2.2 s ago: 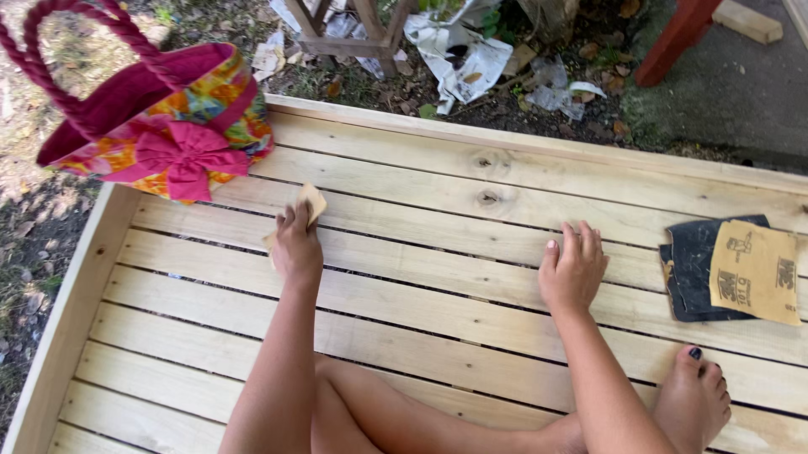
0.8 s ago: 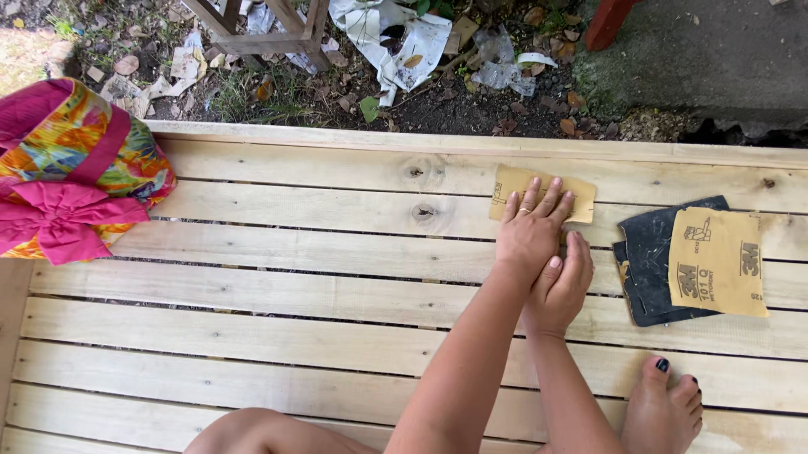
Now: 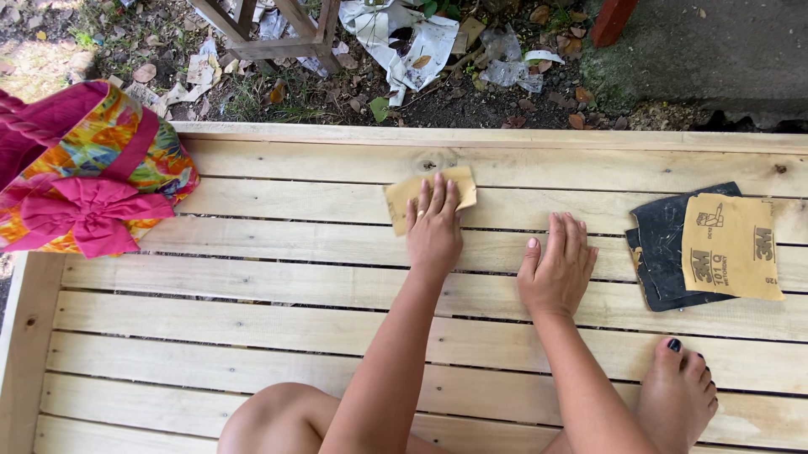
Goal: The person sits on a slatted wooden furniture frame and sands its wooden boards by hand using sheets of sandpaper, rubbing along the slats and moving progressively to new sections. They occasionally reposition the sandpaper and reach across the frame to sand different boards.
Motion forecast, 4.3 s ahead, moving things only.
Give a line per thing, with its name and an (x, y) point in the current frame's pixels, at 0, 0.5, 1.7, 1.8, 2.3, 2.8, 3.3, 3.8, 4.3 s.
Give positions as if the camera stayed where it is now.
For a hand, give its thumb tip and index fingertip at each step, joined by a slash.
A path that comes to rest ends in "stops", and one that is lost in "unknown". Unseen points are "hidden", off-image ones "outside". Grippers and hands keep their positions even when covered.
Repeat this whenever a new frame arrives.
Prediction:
small tan-backed sandpaper piece: (429, 198) (424, 197) (417, 214) (421, 190) (407, 177) (410, 204) (412, 179) (412, 180) (417, 198)
left hand: (458, 211)/(452, 183) (446, 213)/(441, 184) (434, 232)/(435, 201) (436, 210)/(434, 179) (420, 201)/(422, 166) (427, 208)/(429, 176) (429, 199)/(430, 173) (432, 191)/(432, 166) (436, 203)/(438, 175)
right hand: (533, 241)/(555, 216) (498, 228)/(518, 198) (492, 222)/(512, 196) (491, 216)/(510, 191) (488, 217)/(508, 190) (486, 219)/(507, 191) (487, 221)/(507, 193) (486, 220)/(503, 195) (488, 223)/(510, 193)

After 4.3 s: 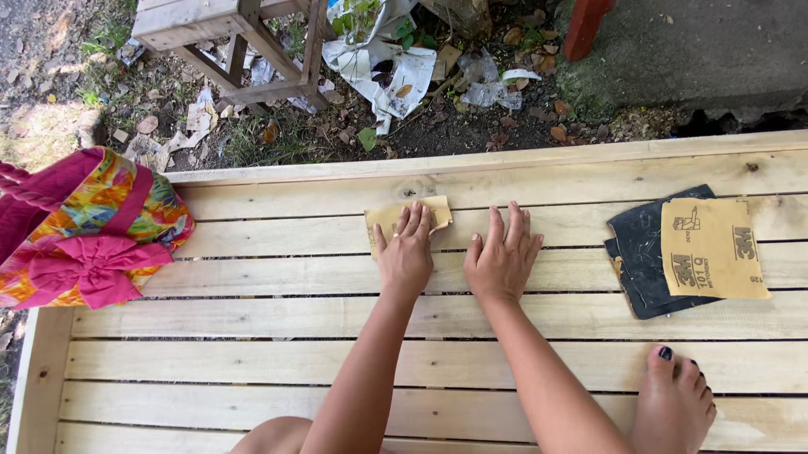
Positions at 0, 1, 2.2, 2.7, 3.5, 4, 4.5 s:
small tan-backed sandpaper piece: (408, 222) (404, 221) (403, 211) (400, 198) (398, 217) (415, 254) (421, 243)
left hand: (426, 225)/(427, 198) (425, 229)/(417, 203) (418, 222)/(416, 195) (414, 213)/(411, 183) (420, 227)/(412, 197) (429, 257)/(425, 225) (436, 260)/(433, 230)

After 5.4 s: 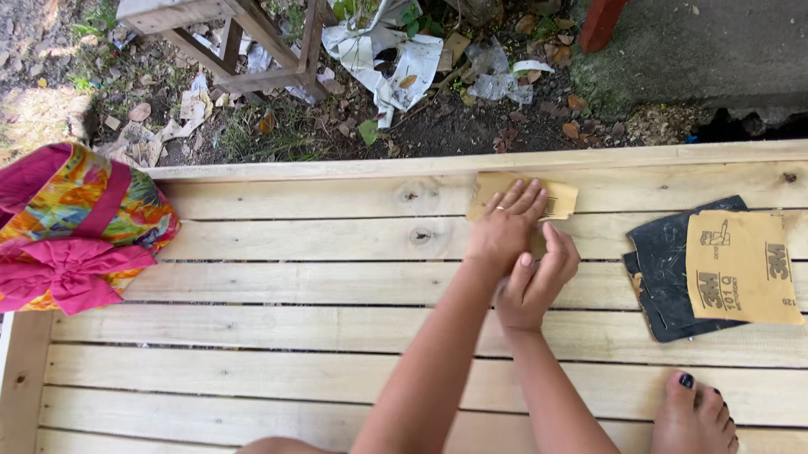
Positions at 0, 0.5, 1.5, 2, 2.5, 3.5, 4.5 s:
small tan-backed sandpaper piece: (521, 198) (285, 233) (449, 231) (354, 195) (451, 192) (443, 205) (606, 196)
stack of black and tan sandpaper sheets: (712, 269) (712, 269) (712, 269) (712, 269) (712, 272) outside outside
left hand: (524, 226)/(539, 189) (309, 248)/(319, 228) (452, 260)/(459, 228) (378, 208)/(371, 178) (458, 222)/(469, 194) (454, 232)/(463, 203) (477, 239)/(458, 203)
right hand: (526, 253)/(547, 226) (505, 250)/(529, 223) (505, 248)/(541, 215) (490, 255)/(527, 221) (543, 283)/(559, 248) (647, 289)/(674, 259) (628, 199)/(615, 191)

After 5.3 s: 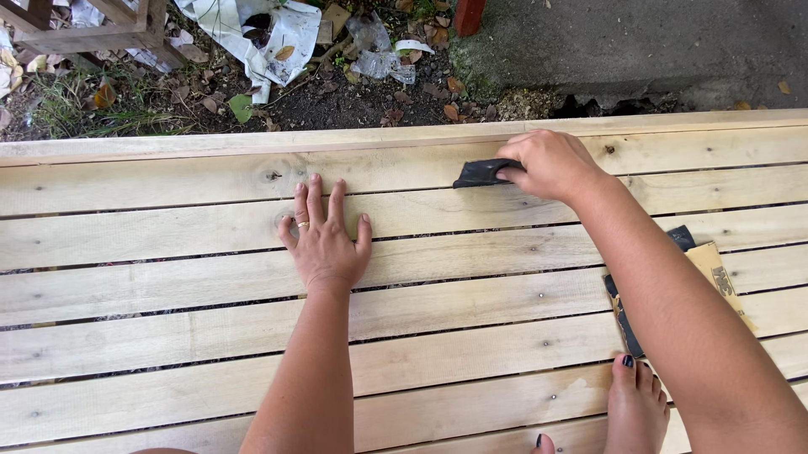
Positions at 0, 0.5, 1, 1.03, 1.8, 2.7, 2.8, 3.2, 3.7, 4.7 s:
small tan-backed sandpaper piece: (489, 173) (496, 176) (489, 192) (491, 193) (580, 186) (595, 191) (579, 191) (574, 193) (598, 193) (588, 188)
right hand: (505, 176)/(504, 170) (518, 170)/(501, 171) (509, 188)/(491, 188) (513, 188)/(494, 188) (526, 189)/(513, 194) (526, 184)/(513, 187) (517, 186)/(506, 190) (518, 182)/(510, 190) stops

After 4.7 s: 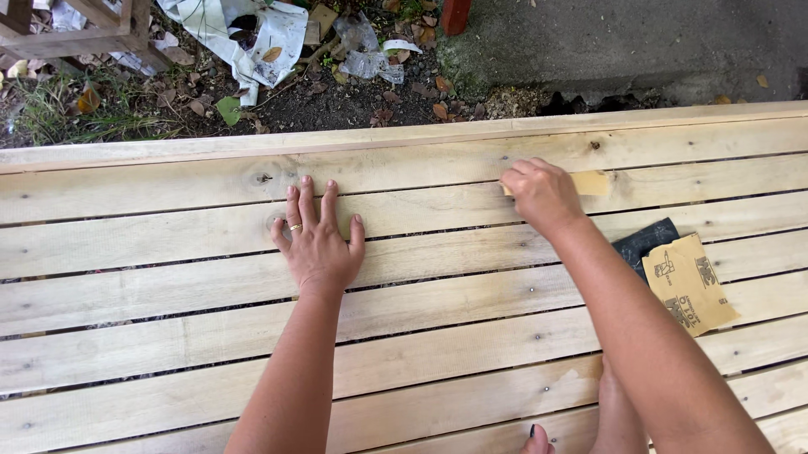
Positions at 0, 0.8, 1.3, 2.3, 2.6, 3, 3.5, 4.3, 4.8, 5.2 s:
small tan-backed sandpaper piece: (576, 183) (589, 183) (578, 184) (617, 184) (624, 184) (614, 174) (631, 179) (639, 176) (634, 181) (629, 181)
right hand: (513, 178)/(503, 185) (512, 181)/(507, 186) (524, 181)/(513, 185) (553, 180)/(535, 181) (562, 183)/(541, 180) (567, 180)/(544, 176) (560, 173)/(549, 173) (572, 168)/(544, 173) (569, 173)/(546, 181) (570, 183)/(550, 188)

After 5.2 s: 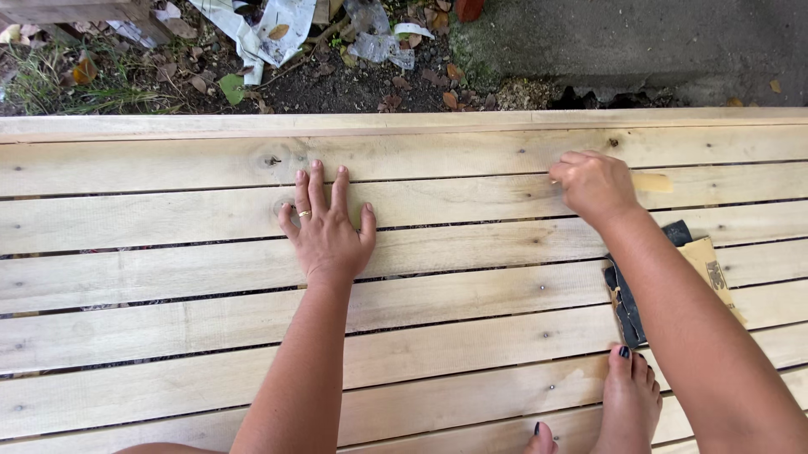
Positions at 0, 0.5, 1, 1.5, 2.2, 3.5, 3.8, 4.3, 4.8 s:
small tan-backed sandpaper piece: (641, 182) (651, 189) (649, 193) (663, 195) (639, 192) (667, 210) (672, 215) (589, 176) (604, 202)
right hand: (580, 181)/(560, 185) (579, 173)/(559, 175) (577, 174)/(564, 179) (584, 183)/(578, 182) (571, 179)/(551, 179) (603, 182)/(576, 183) (612, 177)/(598, 170) (593, 184)/(589, 166) (572, 200)/(576, 174)

